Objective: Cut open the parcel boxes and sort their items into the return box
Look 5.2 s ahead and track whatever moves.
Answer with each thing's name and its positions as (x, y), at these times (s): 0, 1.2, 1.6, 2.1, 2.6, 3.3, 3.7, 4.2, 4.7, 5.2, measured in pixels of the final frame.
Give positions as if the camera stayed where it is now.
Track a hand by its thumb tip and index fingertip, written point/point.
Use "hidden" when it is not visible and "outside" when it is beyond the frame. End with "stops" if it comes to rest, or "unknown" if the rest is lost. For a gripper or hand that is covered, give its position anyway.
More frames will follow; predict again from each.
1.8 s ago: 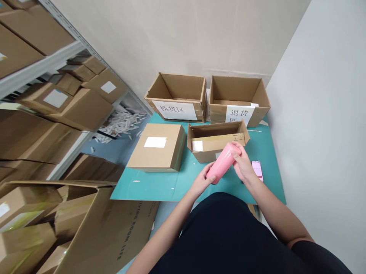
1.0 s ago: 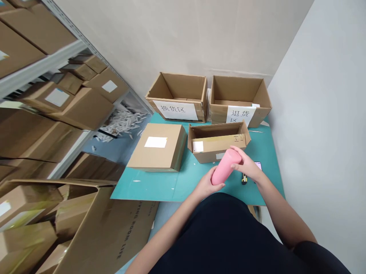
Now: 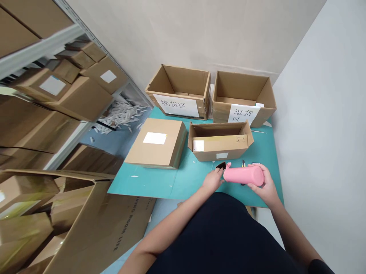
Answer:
pink bottle: (244, 176) (239, 167) (240, 166) (238, 168) (236, 172) (240, 174) (240, 175) (240, 176) (239, 178) (235, 174)
small green and white product box: (222, 167) (224, 174) (225, 173) (224, 172) (223, 172) (228, 169) (228, 170) (227, 172) (227, 174) (228, 175)
left hand: (223, 179)/(224, 170) (221, 178)/(228, 173) (222, 179)/(228, 176) (220, 181)/(226, 175) (220, 180)/(225, 179) (225, 180)/(229, 176) (226, 179)/(228, 170) (229, 182)/(228, 168) stops
right hand: (247, 182)/(253, 166) (241, 171)/(247, 157) (242, 170)/(248, 157) (238, 174)/(244, 160) (236, 178)/(241, 164) (239, 181)/(243, 167) (239, 182)/(244, 167) (240, 184)/(243, 169) (237, 185)/(240, 170) (231, 179)/(235, 167)

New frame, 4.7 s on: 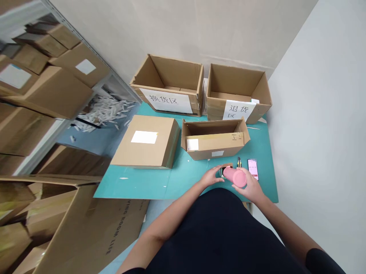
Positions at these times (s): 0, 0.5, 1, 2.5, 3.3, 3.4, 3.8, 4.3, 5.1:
pink bottle: (236, 177) (231, 172) (229, 172) hidden hidden hidden hidden hidden hidden
left hand: (225, 182)/(224, 166) (225, 182)/(224, 166) (225, 182)/(224, 166) (224, 177)/(226, 167) (223, 173)/(225, 167) (223, 172)/(224, 166) (223, 173)/(225, 166) (223, 179)/(221, 162) (219, 179)/(221, 164)
right hand: (234, 184)/(237, 168) (227, 178)/(231, 165) (226, 177)/(228, 171) (229, 172)/(228, 170) (230, 171)/(231, 164) (230, 171)/(230, 164) (229, 173)/(229, 164) (227, 175)/(230, 164) (226, 177)/(227, 165)

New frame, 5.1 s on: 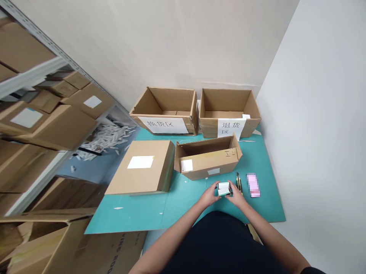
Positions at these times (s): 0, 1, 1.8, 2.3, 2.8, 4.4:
small green and white product box: (224, 189) (222, 190) (221, 182) (220, 185) (224, 188) (235, 104)
left hand: (219, 199)/(220, 182) (218, 199)/(220, 183) (218, 193)/(216, 175) (218, 195)/(216, 175) (219, 200)/(219, 178) (231, 108)/(230, 100)
right hand: (226, 196)/(226, 182) (224, 198)/(224, 182) (224, 191)/(225, 172) (225, 193)/(225, 173) (228, 199)/(225, 176) (237, 107)/(238, 97)

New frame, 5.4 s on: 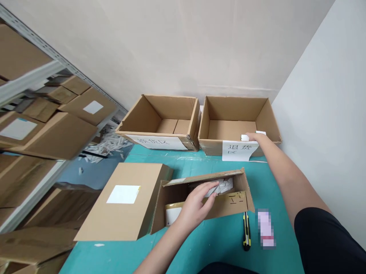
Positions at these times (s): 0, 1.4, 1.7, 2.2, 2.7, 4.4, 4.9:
opened narrow cardboard parcel box: (206, 200) (210, 196) (211, 200) (214, 202) (209, 217) (208, 217) (203, 252)
left hand: (213, 193)/(218, 184) (168, 207)/(158, 190) (168, 222)/(170, 204) (168, 232)/(170, 215) (149, 257)/(155, 238) unknown
right hand: (247, 144)/(245, 137) (247, 195)/(250, 180) (250, 208)/(247, 193) (252, 218)/(248, 206) unknown

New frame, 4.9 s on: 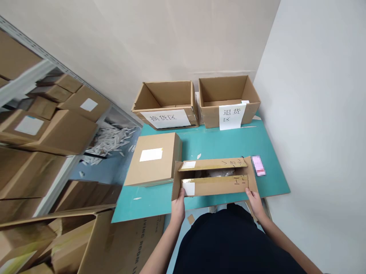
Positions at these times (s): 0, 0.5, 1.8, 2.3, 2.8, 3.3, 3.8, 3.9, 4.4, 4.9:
opened narrow cardboard parcel box: (214, 177) (214, 182) (287, 273) outside (285, 264) (273, 258) (279, 260) stops
left hand: (181, 188)/(179, 182) (177, 192)/(176, 183) (267, 255)/(261, 238) (285, 262)/(284, 251) (270, 243)/(271, 235) (261, 241)/(257, 229) (246, 255)/(242, 243) (245, 250)/(241, 239) (243, 228)/(242, 221) (215, 204)/(217, 201)
right hand: (246, 188)/(242, 194) (245, 200)/(240, 200) outside outside outside outside outside outside (278, 252)/(275, 241) (242, 220)/(241, 210)

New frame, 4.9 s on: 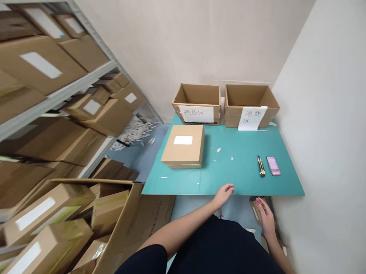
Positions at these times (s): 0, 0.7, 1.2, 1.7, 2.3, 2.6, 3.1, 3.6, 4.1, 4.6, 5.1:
sealed cardboard parcel box with white label: (184, 146) (184, 146) (184, 146) (187, 149) (190, 153) (198, 157) (222, 161) (228, 161) (227, 162) (226, 162) (230, 161)
left hand: (235, 188)/(235, 187) (195, 185)/(197, 183) (170, 174)/(171, 172) unknown
right hand: (259, 204)/(257, 198) (232, 178)/(229, 175) (219, 164)/(217, 163) (204, 153)/(204, 153) (202, 158)/(203, 154) (212, 162)/(211, 159) (237, 171)/(236, 167) (244, 172)/(243, 167) (243, 168)/(244, 164) (244, 142)/(244, 143) (251, 163)/(251, 163)

